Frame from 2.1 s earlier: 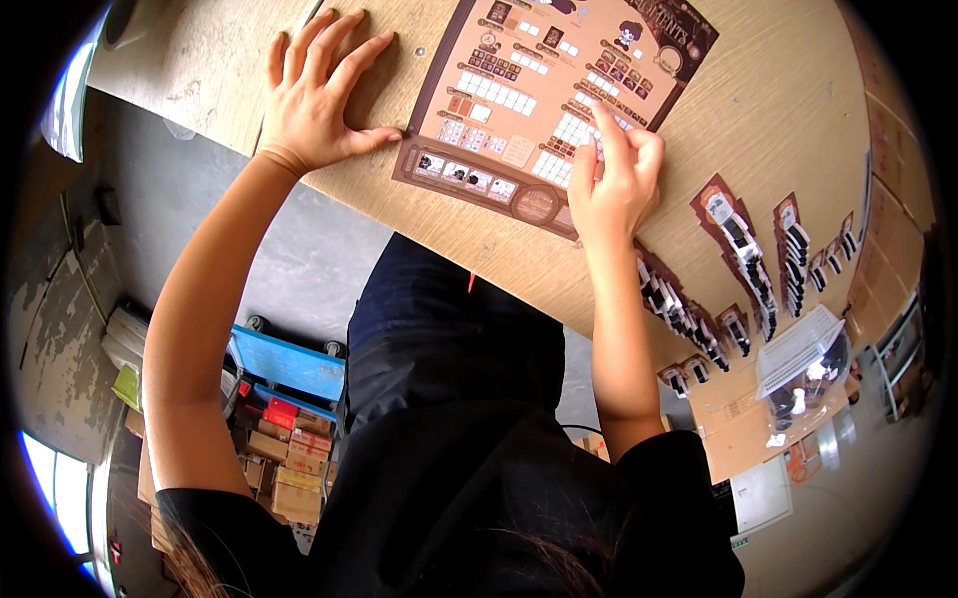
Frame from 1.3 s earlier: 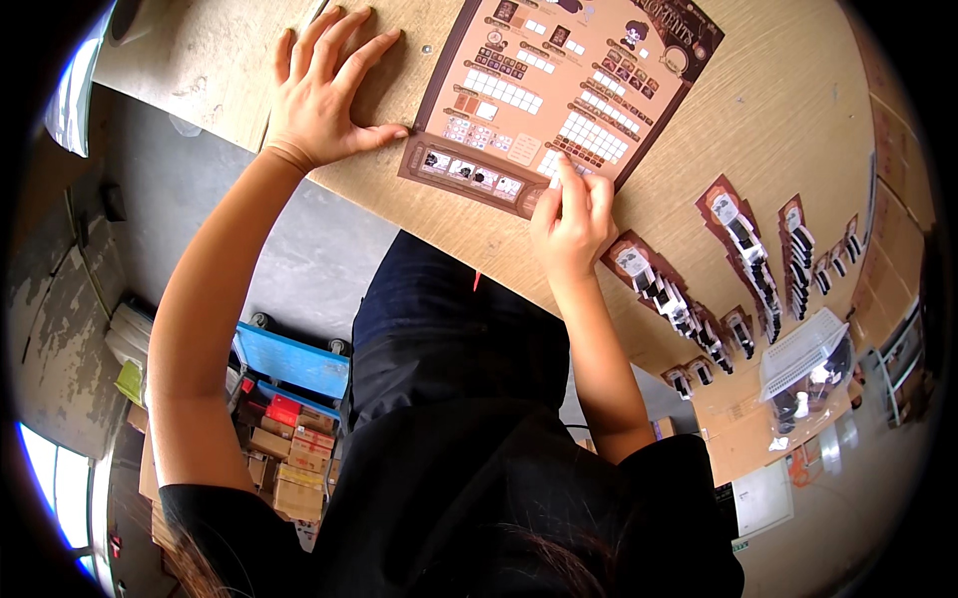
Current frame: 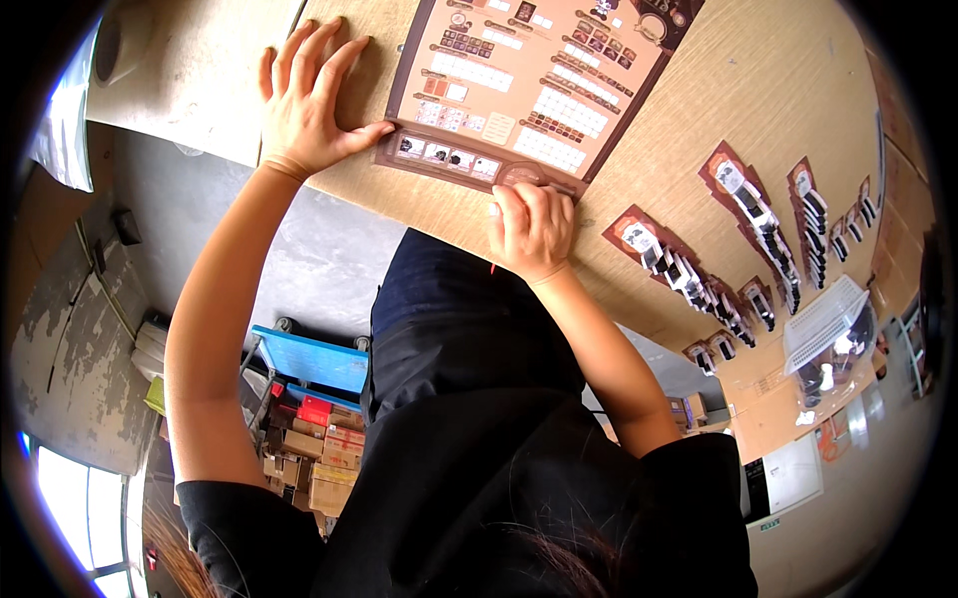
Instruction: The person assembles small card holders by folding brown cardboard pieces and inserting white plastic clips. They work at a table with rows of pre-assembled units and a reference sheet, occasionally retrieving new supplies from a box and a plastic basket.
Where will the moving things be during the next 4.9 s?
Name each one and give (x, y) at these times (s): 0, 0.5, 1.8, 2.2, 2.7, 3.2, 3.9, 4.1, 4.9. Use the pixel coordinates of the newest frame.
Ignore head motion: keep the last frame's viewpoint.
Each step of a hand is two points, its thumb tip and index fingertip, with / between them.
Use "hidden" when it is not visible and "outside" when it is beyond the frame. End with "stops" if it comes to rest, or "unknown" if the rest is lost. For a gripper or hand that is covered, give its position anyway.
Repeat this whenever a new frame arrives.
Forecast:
right hand: (499, 203)/(499, 186) (500, 202)/(502, 184) (539, 179)/(537, 140) (549, 179)/(546, 142) (548, 178)/(548, 140) (546, 179)/(548, 143) (545, 179)/(546, 142) (530, 171)/(541, 136) (657, 330)/(666, 317)

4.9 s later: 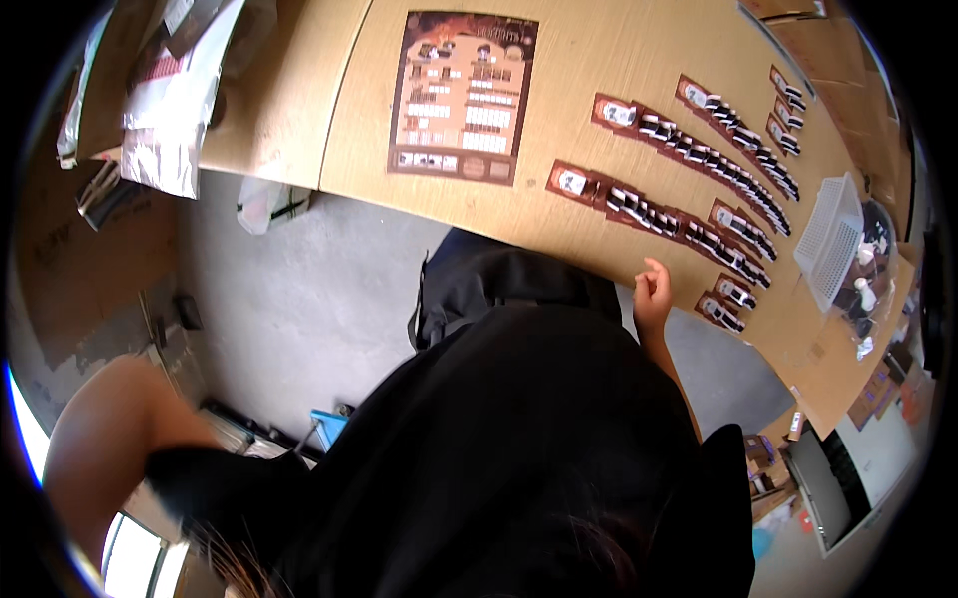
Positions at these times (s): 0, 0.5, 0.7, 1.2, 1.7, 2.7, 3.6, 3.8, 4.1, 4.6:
flap of large cardboard box: hidden hidden hidden (784, 416) (784, 416) (784, 416) (784, 416) (784, 416) (784, 416) (784, 397)
right hand: (640, 275)/(644, 261) (657, 278)/(661, 267) (641, 314)/(646, 307) (477, 381)/(479, 377) (461, 397)/(464, 391) (607, 493)/(625, 491) (609, 467)/(608, 465) (645, 467)/(644, 464) (699, 461)/(699, 458) (716, 453)/(715, 450)

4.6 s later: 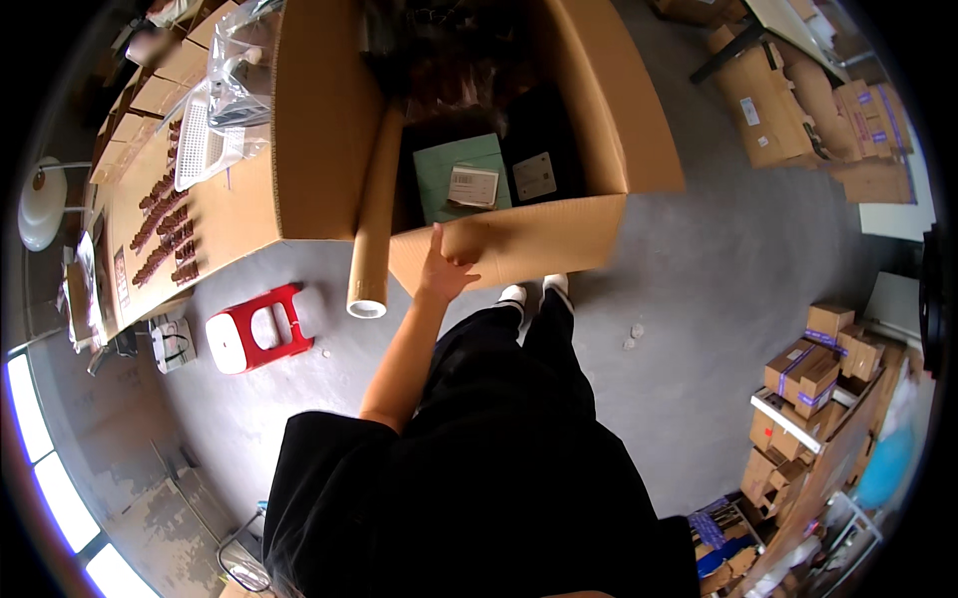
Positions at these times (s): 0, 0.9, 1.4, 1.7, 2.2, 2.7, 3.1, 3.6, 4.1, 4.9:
plastic-wrapped card pack with barcode label: (473, 187) (473, 187) (470, 209) (473, 209) (460, 100) (406, 408) (358, 494) (258, 456) (223, 425) (265, 399)
flap of large cardboard box: (509, 244) (503, 231) (488, 239) (499, 237) (510, 229) (460, 281) stops
left hand: (433, 227)/(455, 254) (452, 245)/(454, 238) (459, 249)/(458, 245) (459, 246)/(456, 242) (462, 229)/(459, 233) (393, 461)/(388, 381) (371, 519)/(352, 485) (267, 483)/(266, 462) (227, 451)/(231, 433) (251, 424)/(259, 385)
right hand: (598, 425)/(598, 420) (631, 153)/(634, 143) (475, 219)/(479, 190) (480, 217)/(486, 198) (486, 100)/(467, 103) (408, 396)/(377, 366) (296, 474)/(301, 455) (211, 421)/(229, 424) (188, 387)/(202, 394) (228, 354)/(243, 360)

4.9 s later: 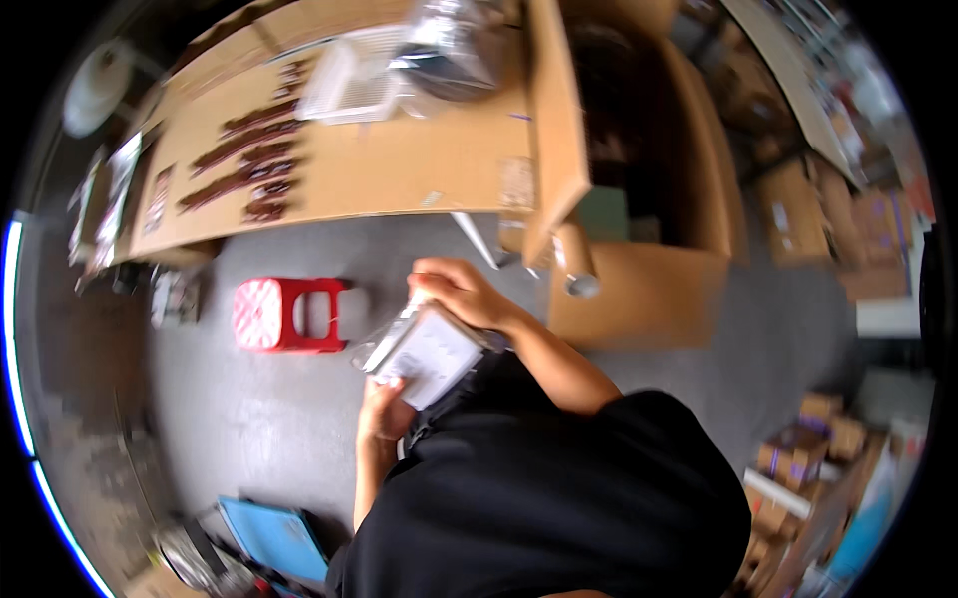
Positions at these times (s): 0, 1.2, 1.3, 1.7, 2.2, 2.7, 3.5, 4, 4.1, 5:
plastic-wrapped card pack with barcode label: (427, 354) (269, 430) (256, 440) (221, 457) (225, 367) (234, 255) (225, 397) (224, 476) (212, 461) (131, 343)
white perforated plastic basket: (355, 76) (355, 76) (355, 76) (355, 76) (355, 76) (364, 74) (198, 204) (166, 345) (165, 334) (136, 240)
left hand: (398, 381)/(404, 340) (279, 470)/(275, 441) (269, 479)/(266, 451) (228, 483)/(232, 452) (212, 391)/(226, 368) (215, 276)/(233, 267) (227, 422)/(233, 405) (228, 493)/(230, 478) (215, 477)/(217, 463) (126, 358)/(133, 347)
right hand: (412, 281)/(421, 297) (240, 402)/(244, 402) (227, 416)/(231, 417) (196, 436)/(200, 430) (217, 298)/(223, 313) (388, 115)/(393, 142) (255, 217)/(253, 222) (210, 338)/(214, 338) (208, 331)/(212, 328) (162, 262)/(164, 263)

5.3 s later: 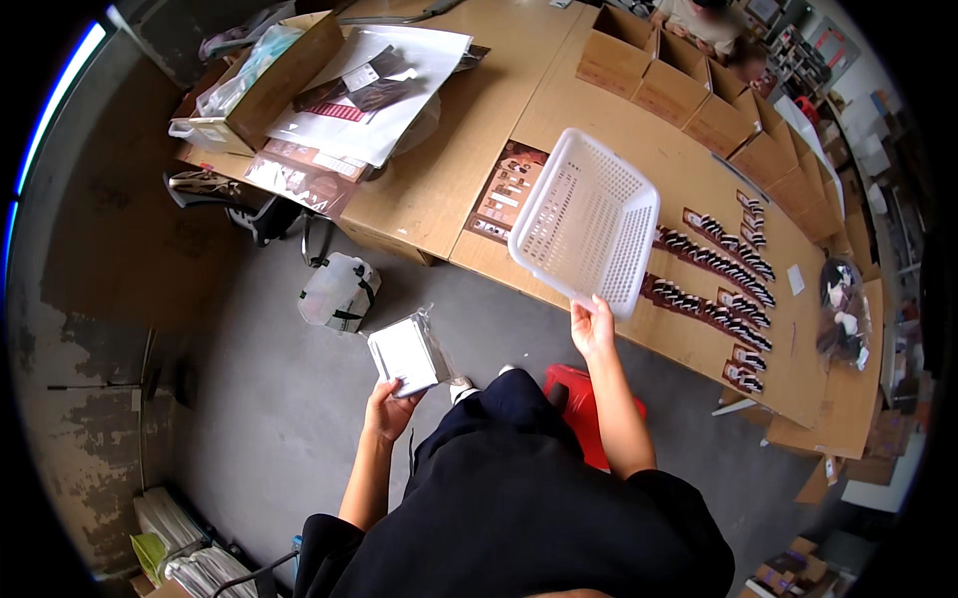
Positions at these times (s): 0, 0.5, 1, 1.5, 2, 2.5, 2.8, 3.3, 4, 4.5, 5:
plastic-wrapped card pack with barcode label: (407, 354) (520, 251) (598, 214) (634, 217) (636, 252) stops
white perforated plastic basket: (585, 223) (610, 142) (614, 157) stops
left hand: (395, 381)/(406, 360) (509, 278)/(508, 249) (590, 216)/(586, 200) (618, 220)/(614, 211) (617, 250)/(610, 224) (628, 263)/(610, 228) stops
right hand: (594, 294)/(587, 290) (620, 177)/(611, 176) (641, 201)/(614, 203) (663, 219)/(645, 206) (656, 236)/(630, 224) stops

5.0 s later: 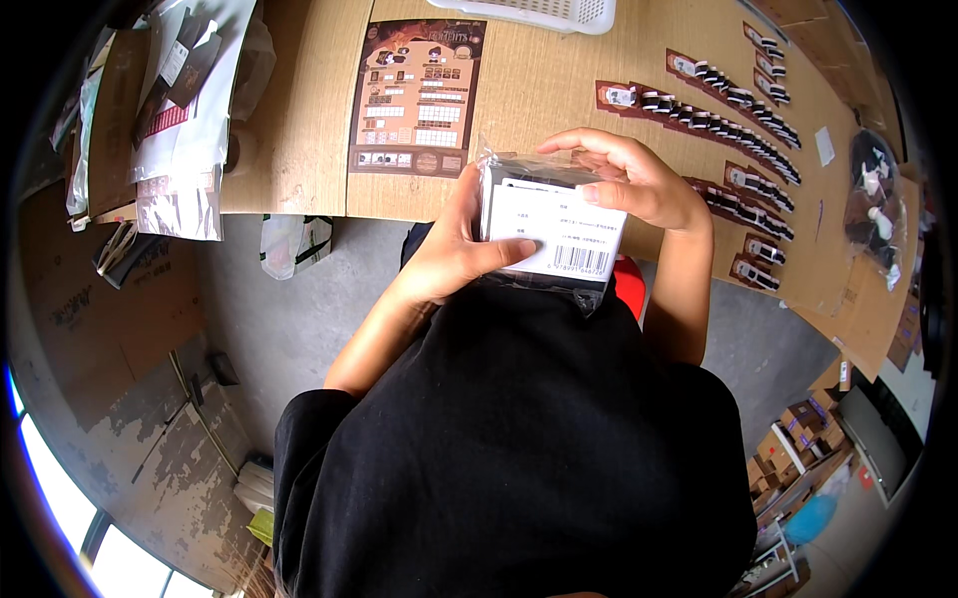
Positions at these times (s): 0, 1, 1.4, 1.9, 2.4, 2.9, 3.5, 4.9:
plastic-wrapped card pack with barcode label: (552, 226) (527, 234) (504, 222) (499, 200) (506, 192) (505, 195) (493, 194) (438, 188)
left hand: (536, 247)/(517, 173) (522, 252)/(489, 181) (492, 247)/(457, 157) (483, 221)/(401, 84) (427, 212)/(403, 98) (418, 213)/(410, 103) (415, 206)/(402, 102) (406, 189)/(368, 103)
right hand: (585, 198)/(543, 155) (580, 164)/(560, 140) (597, 188)/(581, 136) (574, 184)/(578, 136) (593, 177)/(581, 130) (591, 180)/(580, 133) (581, 177)/(568, 135) (524, 163)/(516, 133)

